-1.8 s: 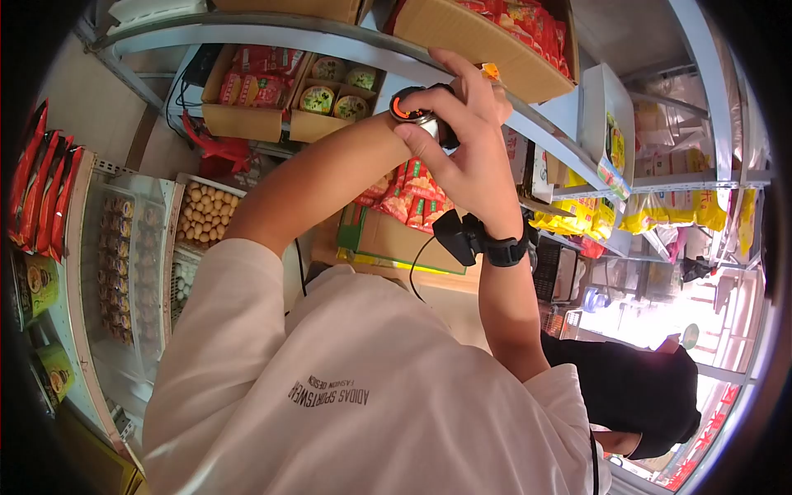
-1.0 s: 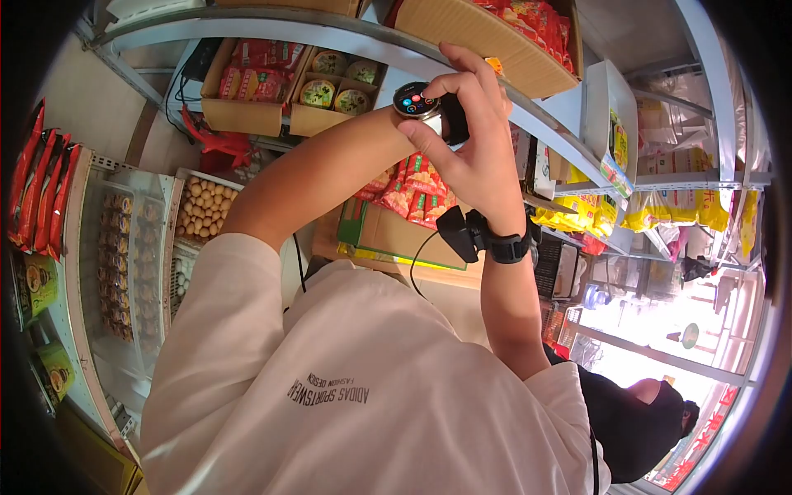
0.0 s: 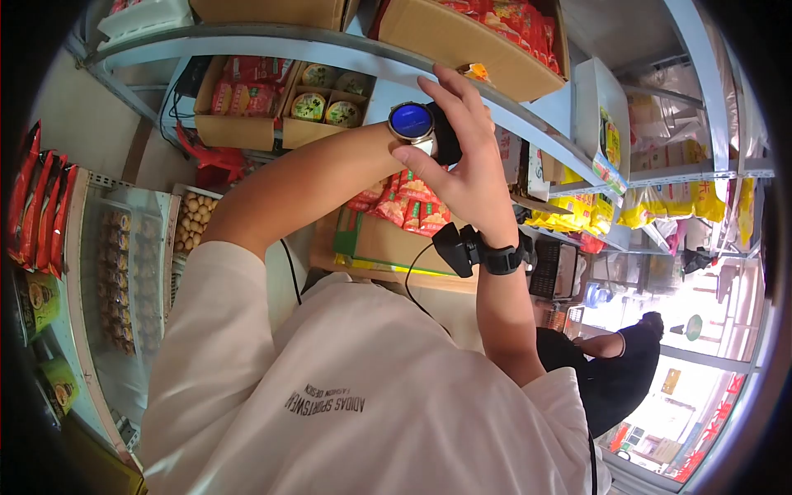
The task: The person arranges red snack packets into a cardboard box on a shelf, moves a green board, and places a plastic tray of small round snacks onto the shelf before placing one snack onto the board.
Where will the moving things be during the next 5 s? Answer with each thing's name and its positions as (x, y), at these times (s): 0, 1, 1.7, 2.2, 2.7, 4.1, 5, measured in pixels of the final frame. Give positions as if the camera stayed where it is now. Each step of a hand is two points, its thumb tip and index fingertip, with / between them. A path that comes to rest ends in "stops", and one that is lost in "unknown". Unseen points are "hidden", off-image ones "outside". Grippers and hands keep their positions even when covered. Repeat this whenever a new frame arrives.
left hand: (465, 112)/(457, 111) (464, 122)/(456, 119) (470, 130)/(462, 126) (510, 229)/(513, 223) (480, 258)/(481, 250) (636, 291)/(632, 281) (637, 302)/(644, 314)
right hand: (406, 149)/(424, 98) (412, 150)/(430, 108) (435, 155)/(463, 131) (539, 230)/(565, 225) (529, 268)/(528, 251) (496, 331)/(486, 329) (510, 351)/(501, 347)

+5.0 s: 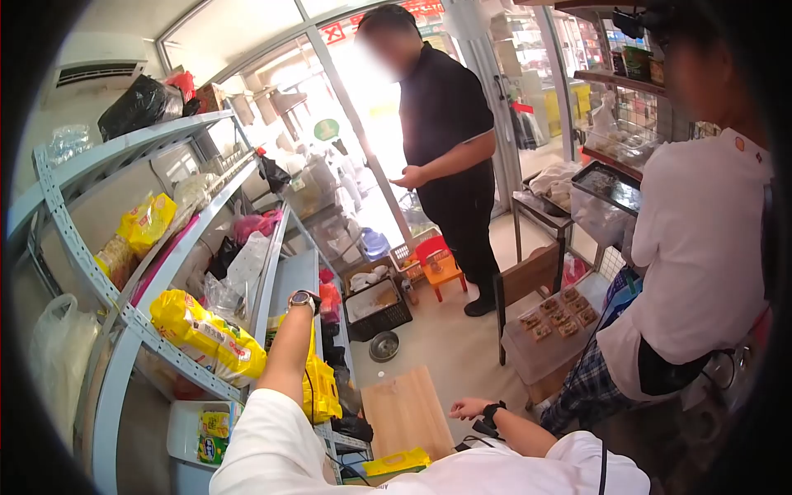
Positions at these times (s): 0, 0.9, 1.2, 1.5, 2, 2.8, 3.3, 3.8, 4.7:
left hand: (316, 304)/(321, 280) (349, 343)/(345, 340) (433, 456)/(429, 455) (432, 486)/(430, 489) outside outside outside outside unknown
right hand: (447, 417)/(452, 415) (411, 405)/(413, 402) (428, 427)/(435, 426) (459, 451)/(462, 445) outside outside outside outside unknown

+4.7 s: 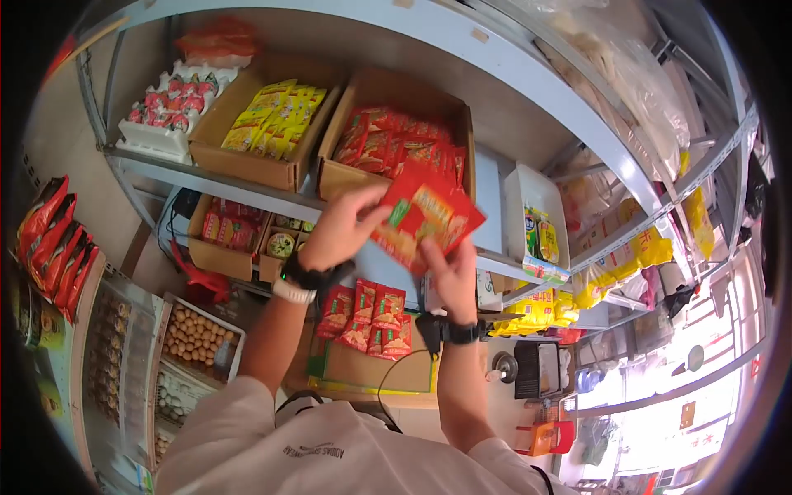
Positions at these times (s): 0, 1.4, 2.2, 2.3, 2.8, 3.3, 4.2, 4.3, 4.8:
red snack packet: (424, 219) (404, 141) (405, 146) (404, 149) (400, 146) (397, 141) (403, 153) (400, 150) (396, 145)
left hand: (391, 212)/(391, 194) (371, 136)/(377, 124) unknown
right hand: (427, 243)/(436, 219) (372, 158)/(371, 146) (395, 150)/(398, 143) (392, 151)/(396, 145) (383, 157)/(391, 157) (384, 155)/(396, 157) (411, 159)/(419, 149) (405, 152)/(412, 139) (392, 161)/(397, 156)

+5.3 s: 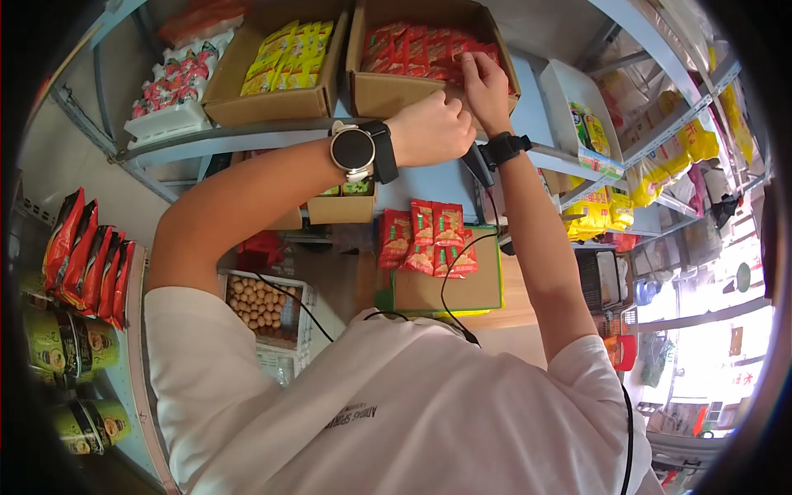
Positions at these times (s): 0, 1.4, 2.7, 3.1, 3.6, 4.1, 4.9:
left hand: (447, 136)/(446, 131) (445, 161)/(443, 152) (415, 303)/(410, 306) (428, 275)/(424, 278) (448, 226)/(441, 222) (438, 238)/(436, 240) (424, 227)/(421, 219)
right hand: (466, 56)/(463, 61) (386, 204)/(414, 151) (417, 267)/(415, 270) (458, 285)/(458, 288) (464, 227)/(466, 226) (461, 237)/(461, 234) (458, 240)/(455, 226)

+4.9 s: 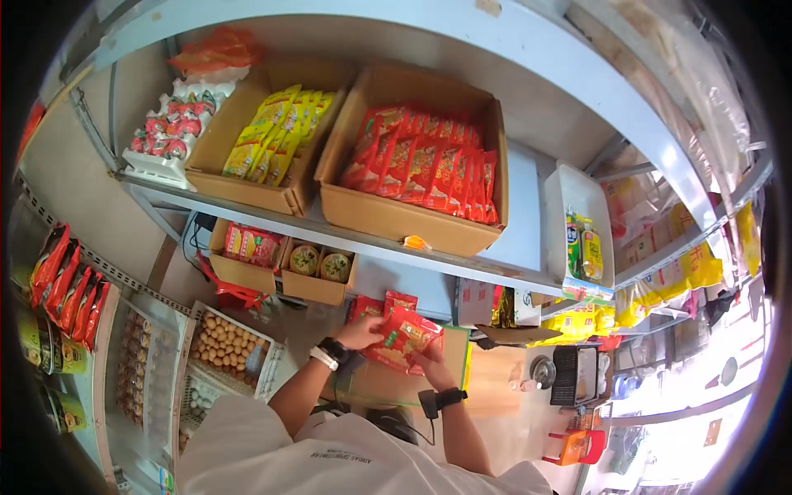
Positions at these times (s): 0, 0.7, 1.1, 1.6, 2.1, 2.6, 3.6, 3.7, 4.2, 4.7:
red snack packet: (403, 339) (405, 139) (384, 137) (397, 164) (392, 163) (391, 159) (398, 160) (401, 158) hidden hidden
left hand: (383, 336)/(383, 326) (363, 152)/(362, 128) (367, 152)/(369, 138) (373, 158)/(370, 141) (374, 160)/(377, 137) (376, 173)/(365, 164) (385, 176)/(379, 152) (386, 176)/(381, 149) (395, 177)/(389, 144) (395, 179)/(394, 147)
right hand: (414, 355)/(415, 339) (395, 162)/(405, 148) (382, 170)/(396, 152) (435, 168)/(436, 166) (406, 174)/(404, 166) (396, 176)/(402, 175) (401, 172)/(412, 173) (401, 175)/(410, 165) (411, 180)/(419, 151) (412, 180)/(420, 152)

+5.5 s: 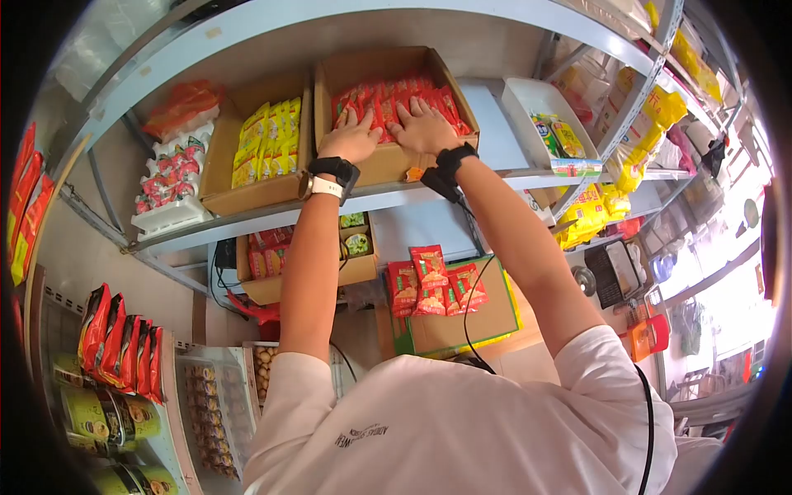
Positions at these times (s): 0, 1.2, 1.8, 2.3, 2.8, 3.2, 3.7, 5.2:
red snack packet: (465, 288) (465, 288) (465, 288) (465, 283) (470, 320) (488, 317) (451, 310) (347, 105)
left hand: (376, 127)/(366, 109) (413, 346)/(412, 349) (455, 303)/(452, 302) (463, 295)/(460, 295) (467, 323)/(466, 324) (482, 321)/(477, 317) (453, 321)/(442, 323) (338, 131)/(336, 117)
right hand: (393, 123)/(404, 103) (458, 355)/(461, 358) (482, 306)/(483, 307) (481, 293)/(486, 291) (487, 329)/(488, 332) (502, 328)/(495, 326) (473, 319)/(466, 316) (347, 129)/(351, 109)

